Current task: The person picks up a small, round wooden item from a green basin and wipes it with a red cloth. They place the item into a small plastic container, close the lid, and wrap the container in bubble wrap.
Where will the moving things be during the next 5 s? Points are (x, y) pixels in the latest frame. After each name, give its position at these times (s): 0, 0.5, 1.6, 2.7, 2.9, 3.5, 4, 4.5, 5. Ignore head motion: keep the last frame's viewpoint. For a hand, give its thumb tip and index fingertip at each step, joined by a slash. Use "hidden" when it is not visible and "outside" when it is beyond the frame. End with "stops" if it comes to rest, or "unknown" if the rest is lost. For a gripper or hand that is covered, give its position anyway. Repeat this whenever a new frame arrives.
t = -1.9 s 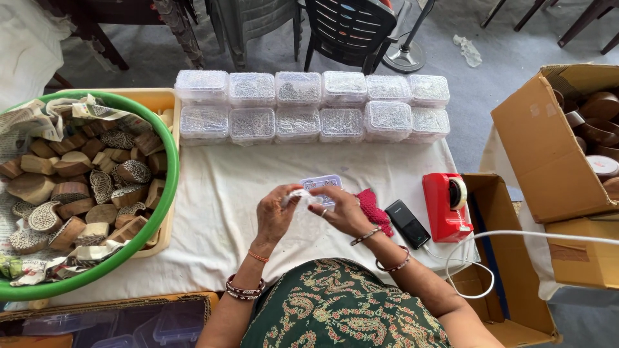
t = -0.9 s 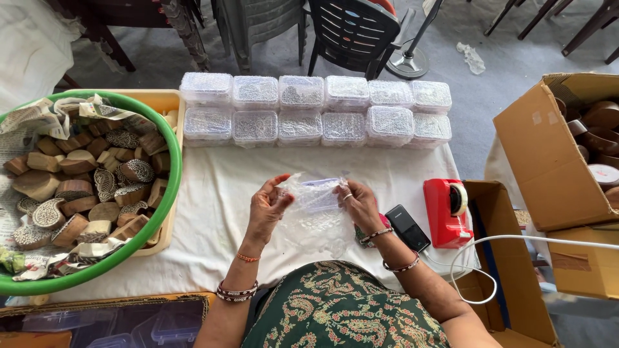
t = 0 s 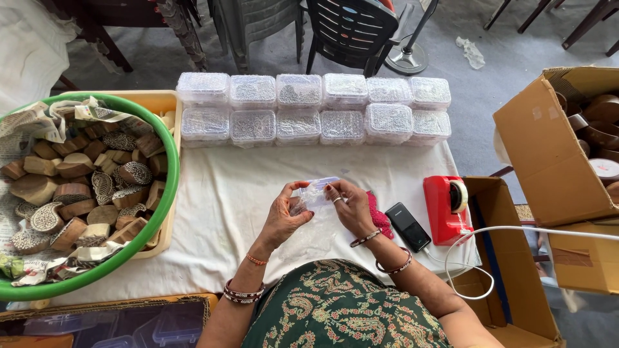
clear bubble wrap sheet: (315, 205) (310, 202) (312, 213) (294, 215) (292, 211) (276, 214) (308, 201) (318, 201) (315, 186)
left hand: (313, 214)/(308, 185) (308, 204)/(303, 201) (313, 200)/(309, 203) (278, 178)/(282, 187) (272, 174)/(274, 183) (290, 212)/(285, 210) (281, 225)/(287, 203) (312, 234)/(307, 209) (316, 230)/(302, 201)
right hand: (328, 189)/(327, 191) (317, 201)/(316, 192) (324, 201)/(320, 192) (323, 211)/(325, 215) (325, 203)/(324, 206) (310, 209)/(313, 210) (331, 183)/(326, 184) (332, 188)/(331, 180) (328, 189)/(326, 176)

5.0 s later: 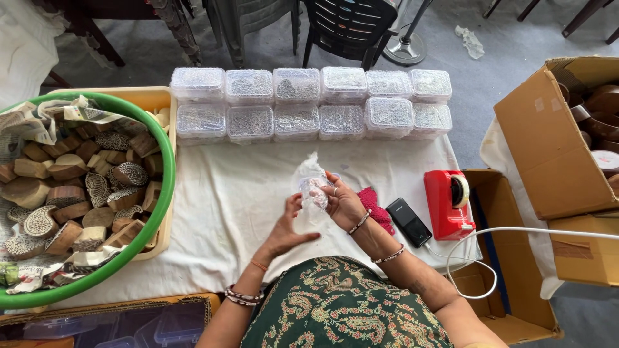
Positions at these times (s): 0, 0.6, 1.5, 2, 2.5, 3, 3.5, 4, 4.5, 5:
clear bubble wrap sheet: (312, 184) (309, 200) (324, 211) (335, 197) (316, 196) (258, 186) (278, 180) (254, 162) (284, 197) (286, 217)
small lidded translucent purple plastic container: (317, 187) (317, 187) (317, 187) (317, 187) (317, 187) (320, 192) (327, 202) (328, 204) (328, 202) (336, 185)
left hand: (315, 228)/(299, 198) (297, 199)/(296, 199) (305, 211)/(303, 214) (280, 202)/(286, 211) (302, 201)/(305, 200) (251, 177)/(246, 171) (264, 171)/(261, 167) (225, 152)/(220, 147) (299, 203)/(297, 198) (298, 233)/(300, 222)
right hand: (325, 186)/(324, 173) (331, 191)/(337, 175) (333, 185)/(329, 187) (368, 162)/(358, 168) (341, 173)/(327, 176) (319, 218)/(307, 183) (317, 216)/(324, 192) (324, 226)/(323, 189) (326, 224)/(329, 192) (332, 205)/(342, 174)

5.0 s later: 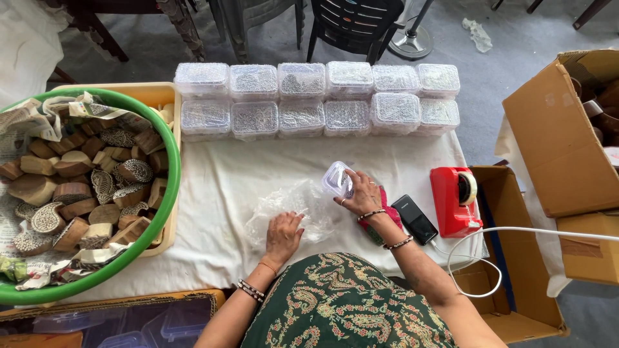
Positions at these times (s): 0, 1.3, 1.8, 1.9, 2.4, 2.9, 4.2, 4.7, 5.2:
clear bubble wrap sheet: (290, 213) (283, 223) (288, 226) (288, 225) (306, 200) (312, 208) (321, 198) (320, 198) (327, 203)
small lidded translucent purple plastic container: (340, 181) (297, 213) (298, 220) (305, 217) (330, 196) (312, 204) stops
left hand: (302, 229)/(304, 218) (295, 254)/(291, 248) (266, 216)/(254, 203) (271, 215)/(264, 200) (300, 226)/(298, 215) (279, 218)/(284, 218) (302, 200)/(305, 197) (311, 218)/(307, 199) (311, 217)/(307, 200)
right hand: (336, 201)/(347, 170) (302, 206)/(298, 196) (303, 211)/(297, 201) (311, 209)/(305, 199) (341, 190)/(337, 184) (319, 192)/(315, 189) (311, 210)/(309, 190) (320, 202)/(322, 185) (353, 230)/(347, 218)

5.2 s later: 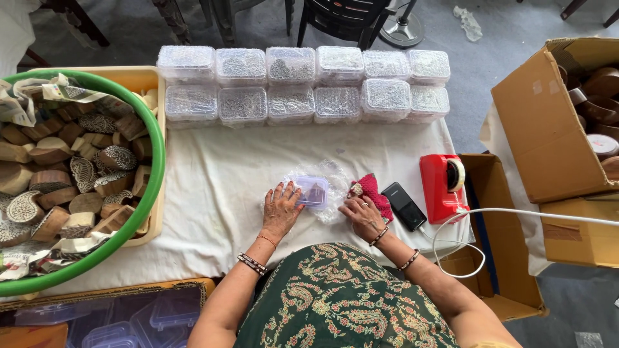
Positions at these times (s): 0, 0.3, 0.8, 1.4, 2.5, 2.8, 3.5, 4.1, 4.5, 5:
clear bubble wrap sheet: (319, 191) (309, 190) (303, 191) (297, 192) (309, 191) (303, 192) (308, 190) (308, 189) (308, 190) (299, 192)
right hand: (345, 219)/(339, 207) (325, 201)/(323, 199) (305, 191)/(305, 187) (304, 194)/(307, 176) (335, 172)/(341, 187) (316, 179)/(317, 177) (358, 167)/(360, 169) (340, 167)/(338, 167) (334, 171)/(338, 177) (306, 193)/(306, 191)

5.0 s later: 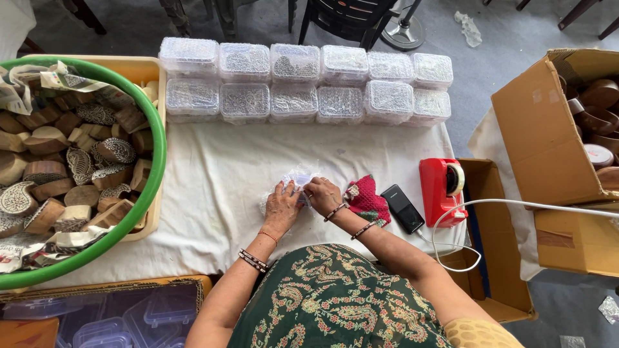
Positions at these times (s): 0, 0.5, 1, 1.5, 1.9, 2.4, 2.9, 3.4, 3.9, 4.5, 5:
clear bubble wrap sheet: (298, 189) (300, 188) (300, 186) (299, 188) (301, 183) (305, 181) (303, 185) (295, 184) (297, 169) (295, 169) (298, 174)
small lidded translucent purple plastic container: (301, 189) (302, 189) (301, 187) (300, 191) (301, 186) (305, 184) (303, 187) (302, 185) (304, 171) stops
left hand: (300, 206)/(299, 188) (298, 200)/(300, 187) (301, 204)/(300, 186) (280, 225)/(290, 212) (297, 196)/(296, 192) (300, 190)/(298, 183) (290, 188)/(285, 181) (298, 203)/(290, 204) (301, 187)/(302, 189) (298, 191)/(303, 195) (303, 196)/(304, 199)
right hand: (306, 190)/(305, 188) (308, 203)/(307, 193) (318, 200)/(303, 193) (317, 202)/(303, 192) (317, 203)/(302, 193) (317, 202)/(305, 192) (316, 199)/(304, 191) (316, 205)/(303, 185) (316, 186)/(307, 170) (314, 187)/(306, 172) (313, 193)/(306, 179)

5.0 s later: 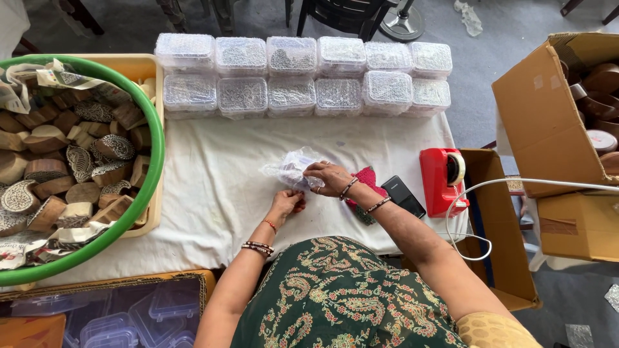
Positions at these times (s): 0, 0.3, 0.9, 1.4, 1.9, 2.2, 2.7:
left hand: (302, 192)/(304, 196) (295, 184)/(291, 189) (304, 183)/(301, 179) (305, 181)/(306, 178) (308, 179)/(307, 178) (305, 176)/(304, 173) (307, 163)/(298, 149)
right hand: (312, 190)/(305, 175) (310, 198)/(302, 180) (319, 180)/(307, 177) (330, 159)/(326, 153) (317, 163)/(315, 160) (314, 172)/(312, 170) (313, 179)/(313, 177)

